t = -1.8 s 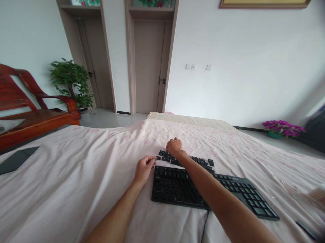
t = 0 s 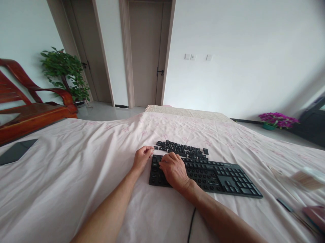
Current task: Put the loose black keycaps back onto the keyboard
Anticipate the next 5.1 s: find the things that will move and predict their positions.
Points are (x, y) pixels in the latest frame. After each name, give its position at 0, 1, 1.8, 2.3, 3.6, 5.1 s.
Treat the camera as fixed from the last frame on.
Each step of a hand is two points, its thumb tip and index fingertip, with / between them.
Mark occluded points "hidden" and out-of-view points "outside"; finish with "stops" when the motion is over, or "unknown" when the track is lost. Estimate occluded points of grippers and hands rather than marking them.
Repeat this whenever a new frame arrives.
right hand: (160, 167)/(161, 168) (164, 172)/(160, 170) (169, 139)/(169, 140) (168, 139)/(168, 139) (165, 167)/(166, 169) (174, 140)/(171, 141)

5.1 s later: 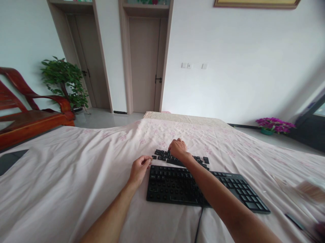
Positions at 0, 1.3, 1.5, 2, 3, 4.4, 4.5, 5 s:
black keycap: (170, 151) (167, 150) (164, 157) (167, 177) (167, 177) hidden hidden hidden
left hand: (151, 159)/(153, 159) (151, 160)/(152, 159) (151, 160)/(152, 159) (151, 160)/(152, 160) (151, 161)/(152, 160) (152, 160)/(153, 159) (151, 160)/(152, 159) (167, 168)/(166, 160)
right hand: (172, 149)/(170, 150) (168, 148)/(168, 148) (165, 156)/(165, 154) (169, 179)/(167, 176) (171, 180)/(169, 183) (173, 149)/(173, 150) (172, 150)/(172, 150) (171, 161)/(170, 165)

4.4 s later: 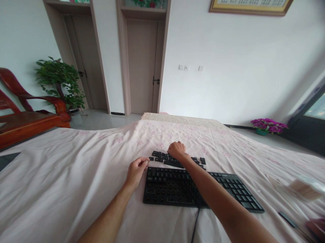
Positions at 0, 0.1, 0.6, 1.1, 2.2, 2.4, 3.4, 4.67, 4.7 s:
black keycap: hidden hidden (166, 165) (170, 175) (173, 179) (174, 180) (174, 181) (169, 180) (169, 180)
left hand: (149, 161)/(150, 161) (148, 161)/(149, 161) (163, 169)/(163, 161) (170, 177)/(169, 173) (172, 181)/(174, 176) (173, 182)/(176, 177) (175, 184)/(172, 181) (150, 166)/(152, 166) (150, 166)/(152, 166)
right hand: (170, 151)/(170, 151) (169, 151)/(169, 151) (168, 162)/(166, 166) (176, 180)/(172, 177) (177, 179)/(173, 181) (178, 180)/(174, 183) unknown

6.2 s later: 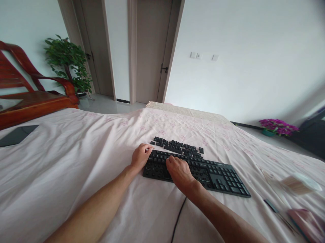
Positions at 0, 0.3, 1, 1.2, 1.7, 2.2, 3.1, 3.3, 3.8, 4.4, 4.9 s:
black keycap: hidden hidden hidden hidden hidden hidden (171, 149) (172, 160) (172, 162) (172, 162) hidden
right hand: (171, 166)/(169, 166) (172, 165)/(169, 166) (172, 172)/(167, 170) (174, 164)/(170, 165) (177, 139)/(174, 140) (174, 139)/(174, 139) (173, 149)/(171, 148) (173, 160)/(171, 159) (172, 164)/(172, 165) (173, 165)/(173, 166) (178, 170)/(171, 166)

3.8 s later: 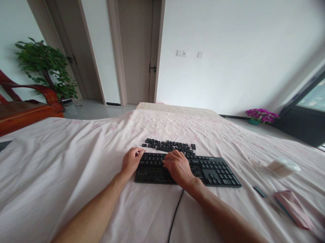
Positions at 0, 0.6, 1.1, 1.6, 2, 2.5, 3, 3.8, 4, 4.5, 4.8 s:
black keycap: hidden hidden hidden hidden hidden (167, 141) (168, 158) (168, 163) stops
right hand: (164, 165)/(164, 166) (165, 166)/(165, 167) (170, 170)/(163, 167) (172, 141)/(169, 141) (169, 139)/(168, 140) (168, 141)/(167, 140) (169, 158)/(167, 156) (168, 167)/(168, 166) stops

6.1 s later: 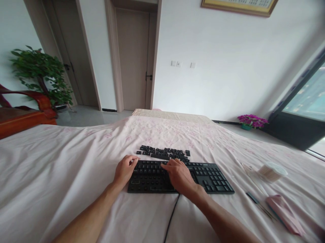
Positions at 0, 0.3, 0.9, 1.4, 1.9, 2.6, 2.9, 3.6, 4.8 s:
black keycap: hidden hidden hidden (165, 147) (166, 168) (166, 170) (166, 171) hidden hidden
right hand: (170, 168)/(162, 166) (171, 148)/(167, 148) (166, 147)/(166, 147) (165, 146)/(165, 147) (168, 169)/(165, 168) (167, 172)/(165, 171) (168, 172)/(166, 171) (170, 175)/(165, 172) (172, 147)/(169, 149)

